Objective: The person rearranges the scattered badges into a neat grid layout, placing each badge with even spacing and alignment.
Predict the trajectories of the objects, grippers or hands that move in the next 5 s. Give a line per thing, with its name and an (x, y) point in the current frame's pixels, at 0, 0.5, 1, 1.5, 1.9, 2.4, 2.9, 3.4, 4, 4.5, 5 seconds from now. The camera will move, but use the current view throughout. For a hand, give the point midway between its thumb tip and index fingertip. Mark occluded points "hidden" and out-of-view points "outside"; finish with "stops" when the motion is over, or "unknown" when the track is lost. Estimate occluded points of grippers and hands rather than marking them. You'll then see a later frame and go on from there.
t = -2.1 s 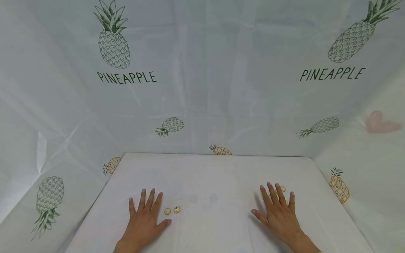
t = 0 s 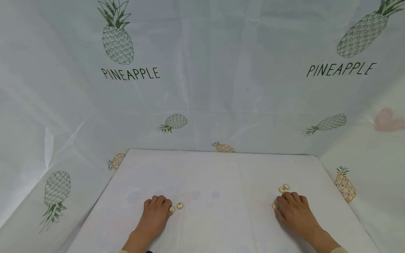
small round cream badge: (275, 206) (275, 206) (273, 204) (273, 205) (272, 205) (264, 195) (241, 185) stops
right hand: (281, 210) (282, 210) (279, 210) (277, 210) (276, 210) (268, 198) (245, 188) (241, 186) (241, 186) (241, 185) (245, 185)

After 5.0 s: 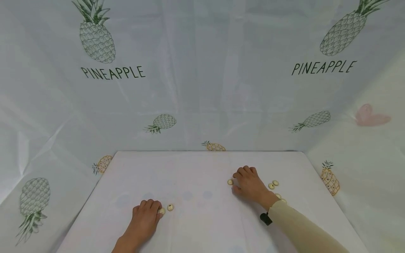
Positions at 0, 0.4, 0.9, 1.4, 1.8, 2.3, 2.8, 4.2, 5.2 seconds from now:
small round cream badge with a dark spot: hidden hidden (271, 198) (271, 198) (271, 198) (267, 197) (264, 196) (264, 197) (241, 183)
right hand: (236, 184) (249, 185) (278, 188) (280, 199) (278, 201) (273, 200) (269, 199) (267, 201) (245, 186)

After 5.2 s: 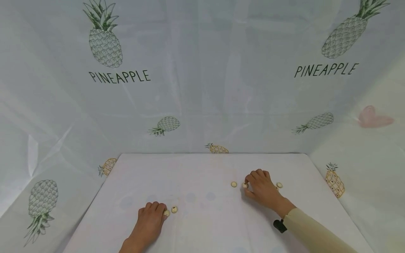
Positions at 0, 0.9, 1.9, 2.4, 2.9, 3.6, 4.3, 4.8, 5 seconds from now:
small round cream badge with a dark spot: (245, 186) (225, 184) stops
right hand: (249, 189) (228, 185) (225, 187) (225, 187) (230, 185) (275, 197) (286, 210) stops

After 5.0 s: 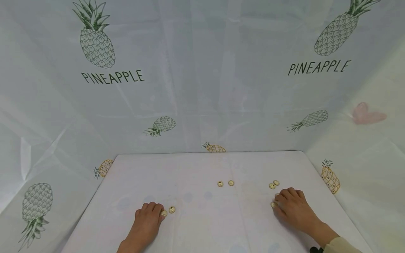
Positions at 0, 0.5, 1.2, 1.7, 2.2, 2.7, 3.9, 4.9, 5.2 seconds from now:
small round cream badge: (273, 204) (270, 203) (270, 204) (269, 204) (262, 200) (246, 190) (210, 182) (206, 183) (206, 183)
right hand: (279, 207) (276, 208) (275, 209) (274, 210) (267, 202) (251, 193) (214, 185) (209, 186) (209, 186)

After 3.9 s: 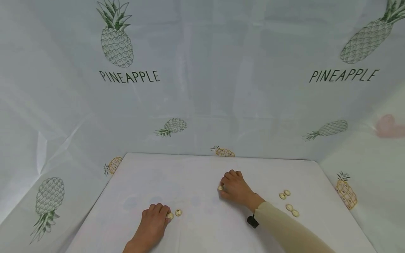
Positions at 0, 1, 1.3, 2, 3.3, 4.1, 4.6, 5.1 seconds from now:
right hand: (224, 191) (218, 192) (218, 192) (218, 190) (290, 197) (304, 217) (302, 219) (302, 222)

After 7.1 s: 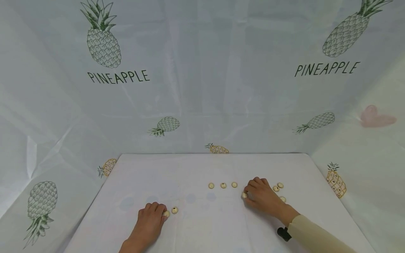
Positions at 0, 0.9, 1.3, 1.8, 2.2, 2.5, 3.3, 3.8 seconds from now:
right hand: (248, 198) (240, 199) (239, 198) (239, 199) (240, 193) (246, 191) (276, 196) (287, 196)

